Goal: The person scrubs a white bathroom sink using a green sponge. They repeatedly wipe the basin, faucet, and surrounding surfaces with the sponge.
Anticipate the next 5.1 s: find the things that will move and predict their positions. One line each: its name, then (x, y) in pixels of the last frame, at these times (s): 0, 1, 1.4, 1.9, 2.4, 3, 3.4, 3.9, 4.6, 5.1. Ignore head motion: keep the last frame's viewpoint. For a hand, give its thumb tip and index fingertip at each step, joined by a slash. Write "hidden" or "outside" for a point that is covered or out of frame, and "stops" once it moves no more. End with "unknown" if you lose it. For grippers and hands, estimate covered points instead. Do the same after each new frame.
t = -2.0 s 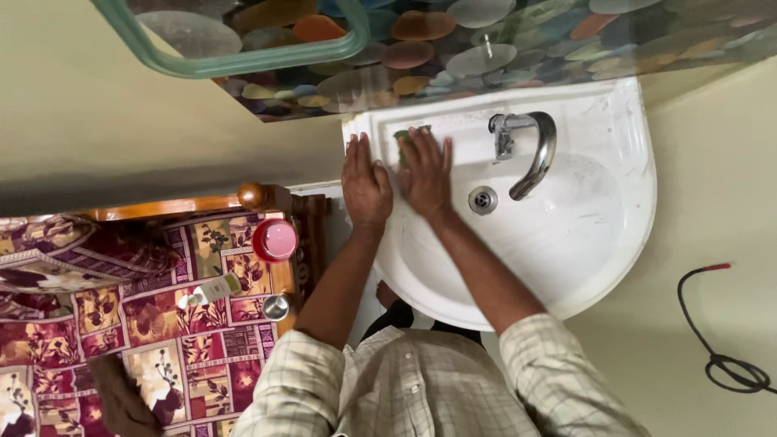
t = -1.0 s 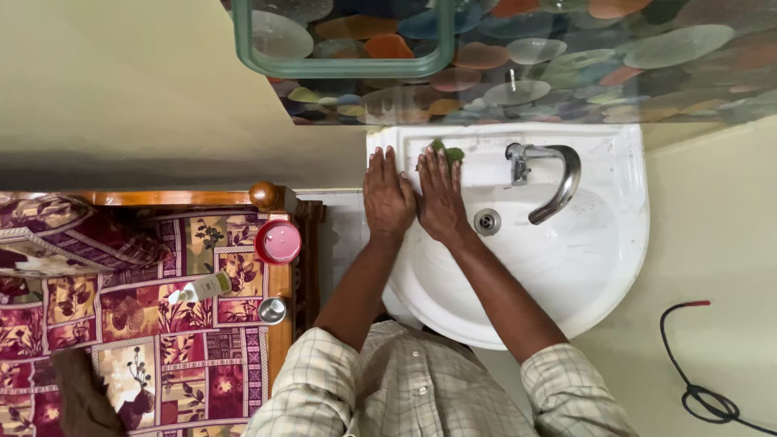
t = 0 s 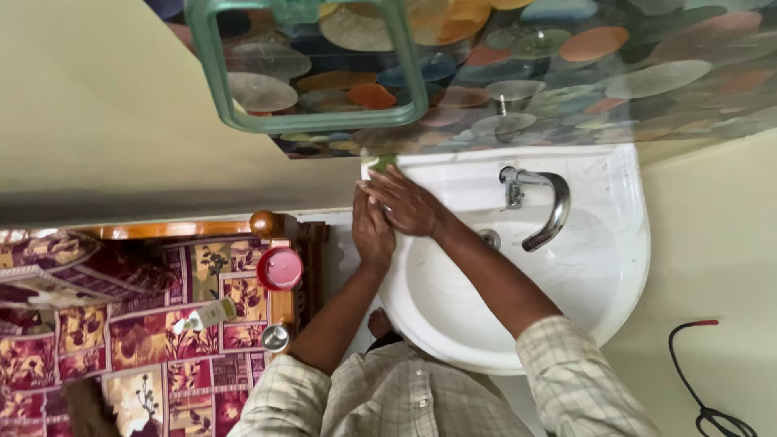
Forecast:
green sponge: (382, 166) hidden hidden (489, 197) (558, 192) (655, 185) (631, 189) (621, 184) (608, 178) (601, 173)
left hand: (373, 201)/(364, 183) (399, 183)/(368, 165) (393, 183)/(369, 165) (393, 176)/(369, 162) (393, 168)/(369, 160) (408, 205)/(369, 187) (406, 203)/(368, 187) stops
right hand: (379, 209)/(365, 184) (445, 159)/(488, 155) (430, 172)/(480, 152) (484, 236)/(480, 210) (513, 192)/(529, 172) (665, 201)/(678, 191) (621, 196)/(632, 187) (585, 182)/(621, 158) (599, 189)/(627, 166) (580, 179)/(617, 153)

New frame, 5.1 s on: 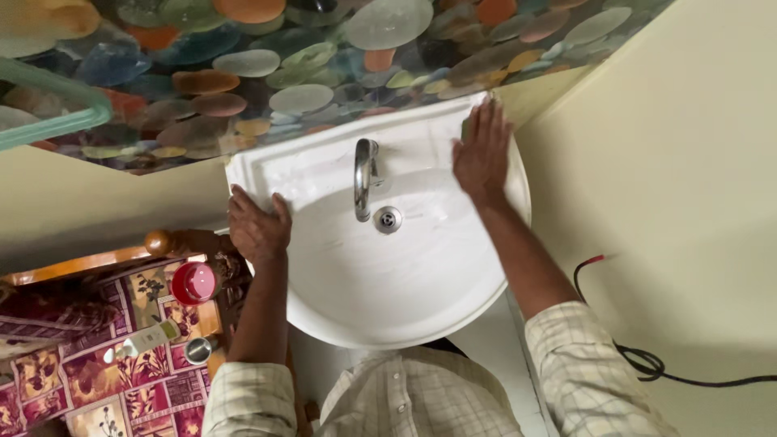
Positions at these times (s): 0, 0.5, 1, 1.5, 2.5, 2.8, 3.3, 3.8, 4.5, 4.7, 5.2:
green sponge: (471, 129) (394, 203) hidden hidden (341, 269) hidden hidden hidden hidden hidden hidden
right hand: (454, 139)/(480, 105) (364, 239)/(391, 202) (435, 272)/(430, 233) (308, 288)/(316, 255) (351, 277)/(345, 274) (407, 203)/(417, 205) (415, 111)/(419, 109) (427, 154)/(462, 121) (380, 173)/(389, 152) (404, 185)/(424, 139) (480, 99)/(496, 104)

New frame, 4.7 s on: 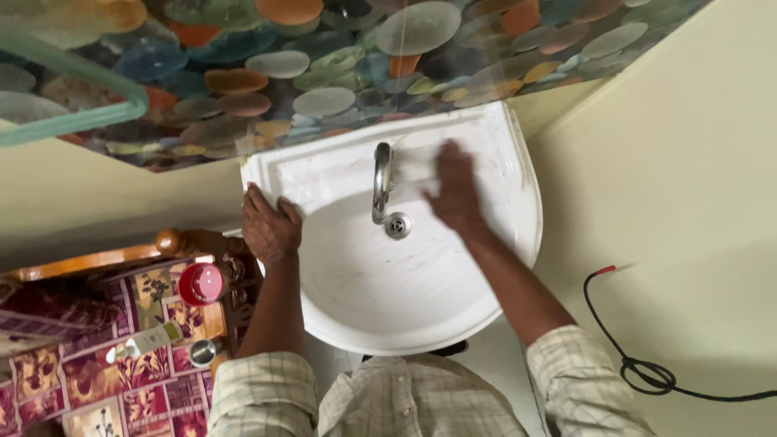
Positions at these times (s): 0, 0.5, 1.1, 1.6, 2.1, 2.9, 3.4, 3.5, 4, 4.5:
green sponge: hidden hidden (513, 141) hidden hidden (475, 150) (440, 132) (420, 140) (472, 138) (447, 167)
right hand: (419, 189)/(441, 146) (494, 110)/(508, 116) (488, 144)/(518, 131) (432, 179)/(456, 144) (422, 194)/(444, 158) (449, 182)/(465, 145) (421, 150)/(450, 123) (418, 155)/(418, 129) (473, 153)/(471, 144) (444, 196)/(451, 176)

